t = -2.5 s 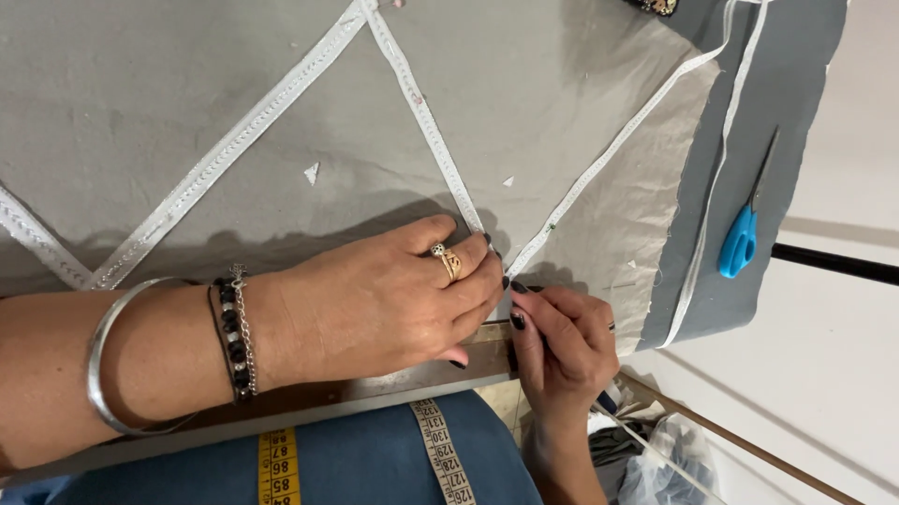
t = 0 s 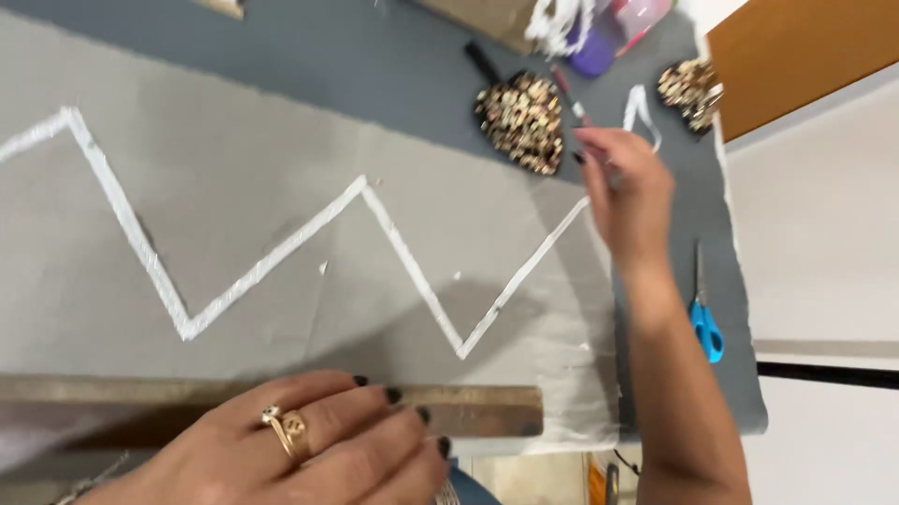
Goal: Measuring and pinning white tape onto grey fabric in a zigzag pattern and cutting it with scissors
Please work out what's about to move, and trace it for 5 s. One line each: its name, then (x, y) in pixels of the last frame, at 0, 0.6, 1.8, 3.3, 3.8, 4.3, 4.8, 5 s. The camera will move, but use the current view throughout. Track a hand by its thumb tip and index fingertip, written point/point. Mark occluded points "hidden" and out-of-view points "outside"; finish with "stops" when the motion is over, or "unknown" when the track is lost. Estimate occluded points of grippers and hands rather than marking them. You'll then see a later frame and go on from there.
sewing pin: hidden hidden (547, 341) (472, 348) stops
left hand: (414, 502)/(433, 467) (292, 451)/(297, 421) (455, 439)/(448, 359) (456, 442)/(447, 345) (458, 442)/(449, 343) (456, 442)/(447, 341) (453, 437)/(445, 343) (454, 433)/(445, 341)
right hand: (588, 155)/(576, 135) (552, 122)/(537, 110) (570, 345)/(564, 336) (503, 353)/(484, 348) (494, 353)/(479, 347) stops

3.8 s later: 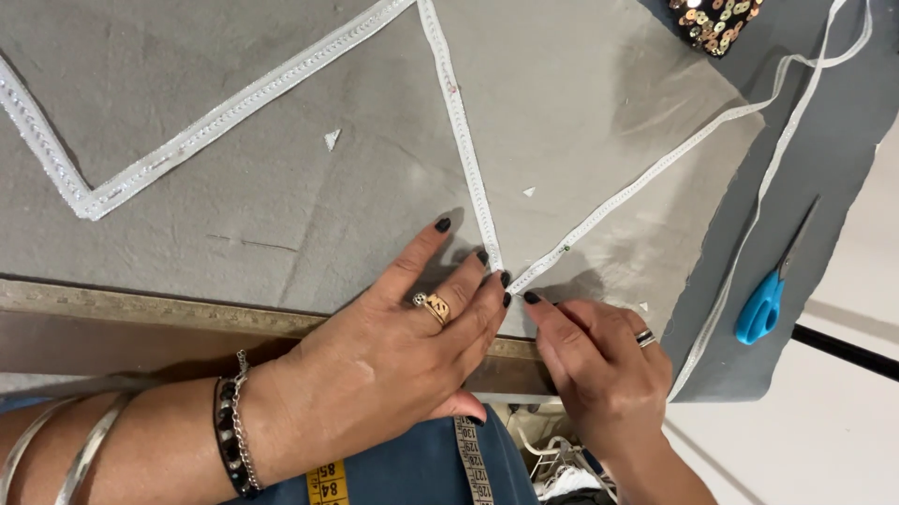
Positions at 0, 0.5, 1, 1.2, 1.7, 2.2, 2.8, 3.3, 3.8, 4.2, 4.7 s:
left hand: (486, 425)/(502, 299) (482, 422)/(499, 294) (480, 418)/(496, 297) (483, 414)/(498, 295) (478, 411)/(498, 297) (475, 411)/(502, 305) (474, 412)/(506, 307) (479, 413)/(479, 302) (483, 411)/(505, 300) (490, 410)/(509, 292) (488, 413)/(506, 309)
right hand: (552, 314)/(535, 304) (546, 311)/(535, 302) (549, 313)/(537, 298) (548, 310)/(534, 295) (544, 304)/(529, 293) (536, 310)/(549, 306) (535, 313)/(551, 321) (539, 317)/(539, 309) (533, 318)/(540, 304) (536, 322)/(538, 305) (543, 315)/(541, 305)

